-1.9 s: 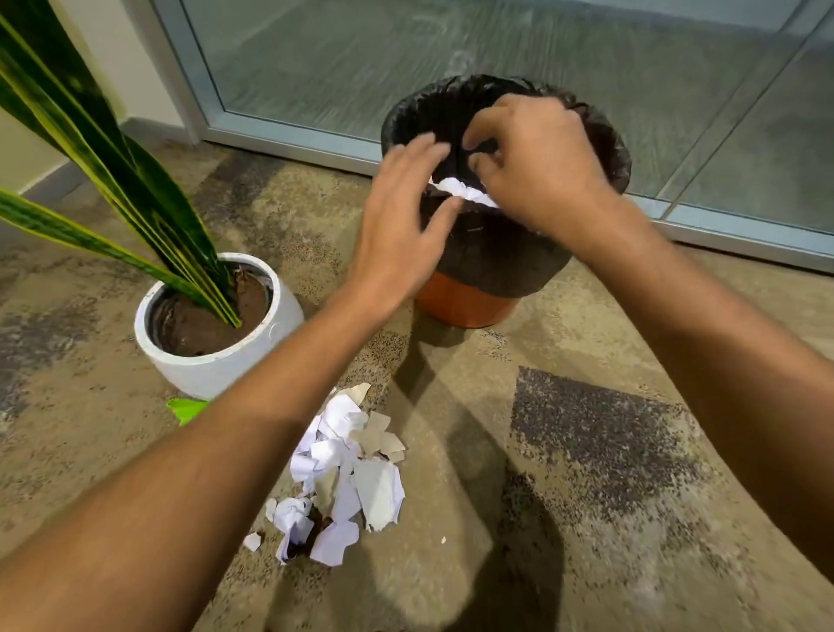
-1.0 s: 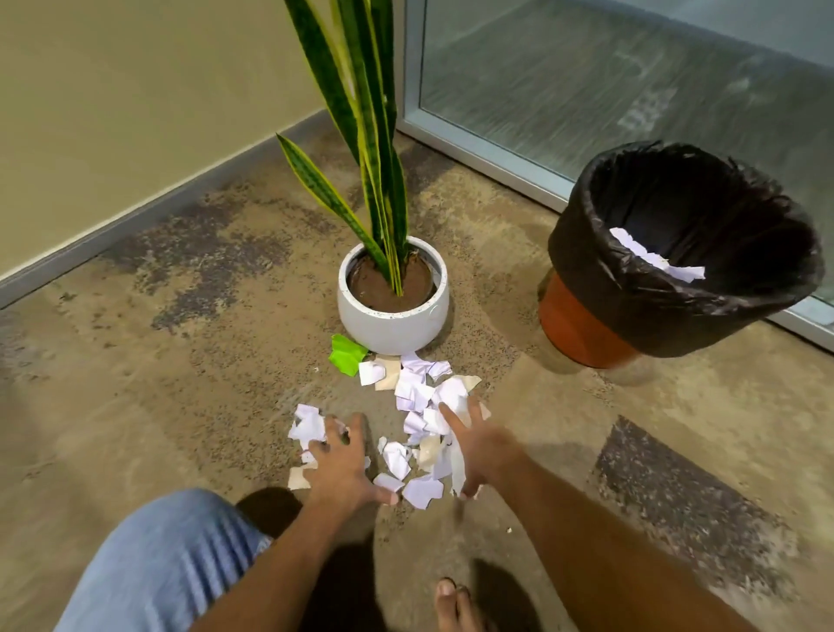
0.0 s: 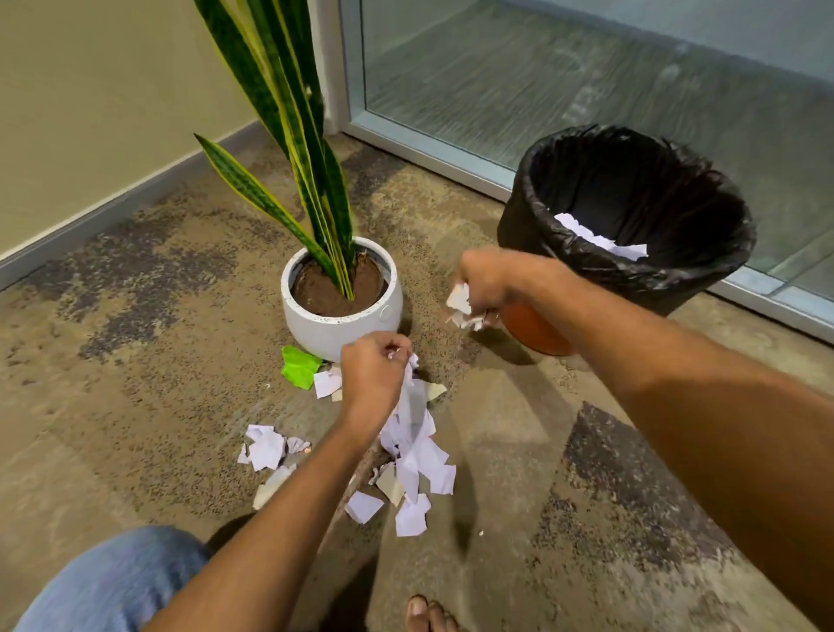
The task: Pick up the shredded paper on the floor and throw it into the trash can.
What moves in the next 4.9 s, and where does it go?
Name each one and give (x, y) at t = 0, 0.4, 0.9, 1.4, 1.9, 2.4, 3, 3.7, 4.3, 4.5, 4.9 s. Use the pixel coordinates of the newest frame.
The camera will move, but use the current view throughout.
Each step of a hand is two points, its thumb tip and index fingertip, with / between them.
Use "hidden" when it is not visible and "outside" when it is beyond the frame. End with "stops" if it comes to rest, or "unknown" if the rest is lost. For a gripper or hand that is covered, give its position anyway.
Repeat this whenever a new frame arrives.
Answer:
handful of white and beige paper scraps: (443, 319) (595, 166) (586, 220) (586, 220) (586, 220) (586, 220) (586, 220) (586, 220) hidden hidden hidden
handful of white and green paper scraps: (326, 377) (326, 377) (326, 377) (326, 377) (318, 380) (356, 420) (370, 434) (422, 374) (614, 169) (621, 156) (586, 223)
left hand: (408, 341)/(417, 340) (576, 147)/(583, 143) (493, 232)/(516, 204) (321, 437)/(248, 434) (343, 401)/(291, 346) (374, 446)/(360, 396) (387, 479)/(346, 409) (387, 387)/(405, 375) (598, 154)/(603, 149) (630, 204)/(618, 131) (499, 306)/(504, 259)
right hand: (478, 307)/(475, 299) (624, 177)/(629, 161) (603, 158)/(586, 151) (411, 427)/(412, 357) (355, 442)/(348, 399) (387, 452)/(370, 415) (408, 468)/(373, 412) (457, 351)/(443, 355) (643, 188)/(648, 171) (668, 176)/(659, 142) (519, 318)/(514, 297)

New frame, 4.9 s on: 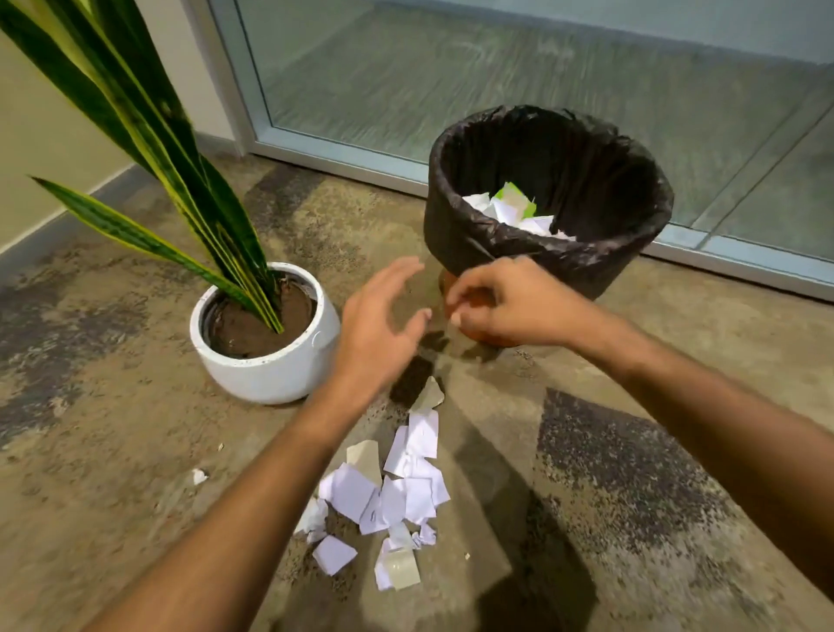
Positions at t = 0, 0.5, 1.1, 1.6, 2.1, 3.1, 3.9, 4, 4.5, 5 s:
handful of pale lilac paper scraps: (378, 495) (364, 501) (354, 476) (325, 473) (346, 355) (513, 211) (513, 211) (513, 211) (513, 211) hidden
handful of lilac and beige paper pieces: hidden hidden hidden hidden (367, 461) (367, 461) (364, 489) (369, 495) (394, 351) (546, 164)
left hand: (430, 313)/(425, 262) (364, 565)/(312, 483) (345, 491)/(342, 474) (317, 488)/(310, 467) (338, 361)/(328, 342) (424, 394)/(369, 355) (368, 502)/(330, 455) (359, 507)/(345, 465) (401, 350)/(405, 326) (536, 182)/(501, 120)
right hand: (453, 322)/(445, 300) (411, 558)/(364, 460) (397, 457)/(378, 455) (378, 479)/(367, 479) (398, 330)/(393, 339) (431, 319)/(434, 285) (385, 509)/(342, 462) (376, 506)/(349, 478) (417, 331)/(413, 332) (528, 183)/(552, 129)

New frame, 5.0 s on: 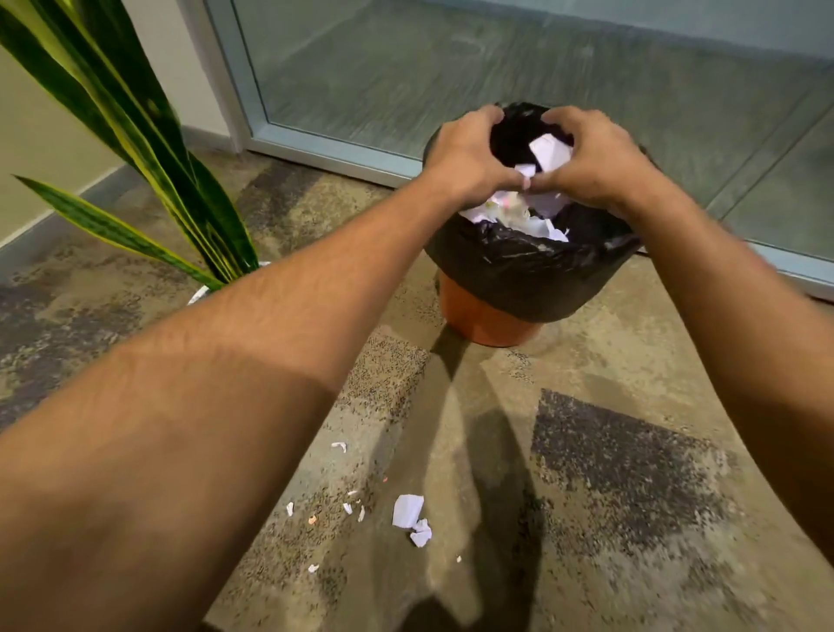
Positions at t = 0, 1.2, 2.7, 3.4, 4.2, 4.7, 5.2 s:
handful of lilac and beige paper pieces: (540, 163) (495, 199) hidden hidden hidden hidden hidden
small bunch of paper bits: (412, 517) (348, 494) (282, 521) (304, 519) (372, 237) (483, 221) (483, 221)
left hand: (528, 182)/(493, 118) (277, 502)/(186, 481) (287, 525)/(239, 488) (299, 529)/(298, 506) (369, 263)/(366, 239) (481, 210)/(464, 141) (309, 458)/(305, 426)
right hand: (521, 183)/(545, 126) (336, 521)/(338, 442) (315, 530)/(277, 503) (310, 520)/(295, 509) (380, 237)/(375, 222) (519, 168)/(533, 142) (360, 362)/(352, 364)

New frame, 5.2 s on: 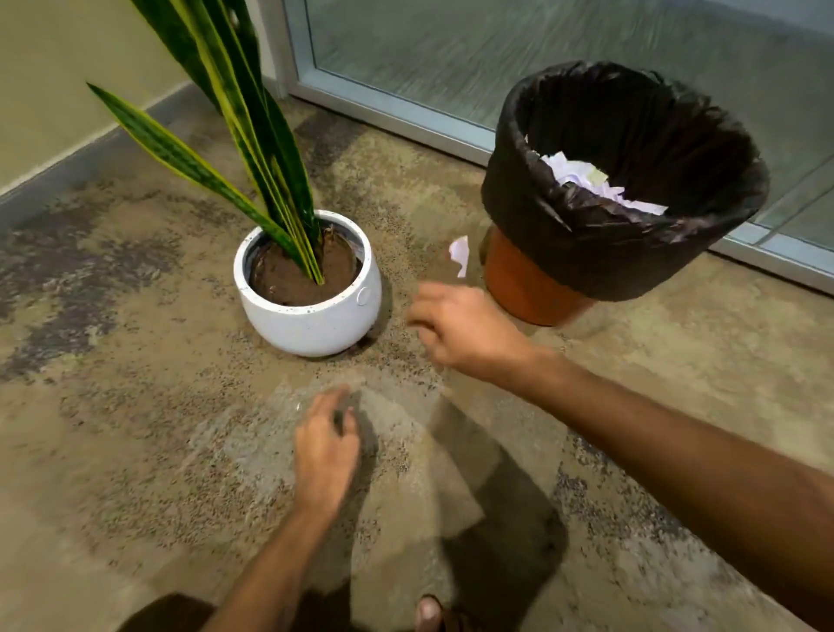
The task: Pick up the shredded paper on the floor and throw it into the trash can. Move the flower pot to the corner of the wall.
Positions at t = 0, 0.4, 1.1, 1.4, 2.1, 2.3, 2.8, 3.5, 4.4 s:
small white paper scrap: (459, 254) (459, 254) (438, 304) (429, 325) (341, 398) (354, 369) (533, 141) hidden hidden
left hand: (350, 413)/(347, 381) (303, 459)/(297, 430) (291, 409)/(296, 400) (292, 407)/(294, 404) (290, 408)/(293, 406) (298, 410)/(304, 410) (498, 221)/(507, 227) (515, 158)/(540, 122) (209, 210)/(222, 184)
right hand: (419, 320)/(408, 323) (357, 461)/(343, 426) (418, 327)/(404, 315) (446, 324)/(432, 310) (371, 400)/(354, 387) (382, 360)/(375, 356) (534, 139)/(538, 136) (645, 87)/(629, 83) (328, 215)/(327, 185)

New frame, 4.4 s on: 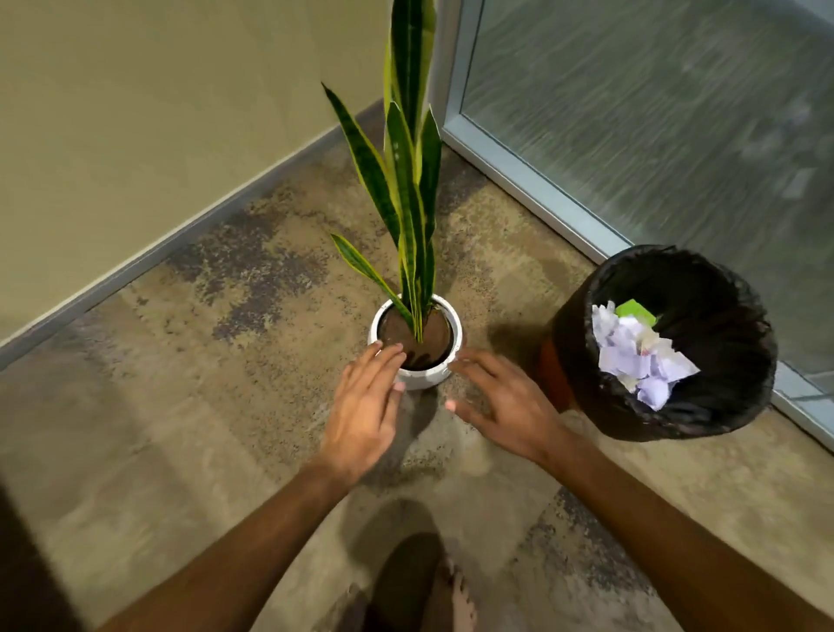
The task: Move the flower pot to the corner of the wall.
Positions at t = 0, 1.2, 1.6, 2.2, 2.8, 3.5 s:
snake plant in white pot: (416, 340) (416, 340) (416, 340) (400, 353) (387, 221) outside
left hand: (395, 383)/(400, 354) (362, 325)/(351, 299) (374, 313)/(370, 313) (367, 392)/(362, 386) (329, 170)/(351, 198) outside
right hand: (451, 403)/(453, 366) (459, 330)/(463, 314) (458, 312)/(465, 316) (453, 308)/(449, 312) (451, 169)/(435, 182) outside

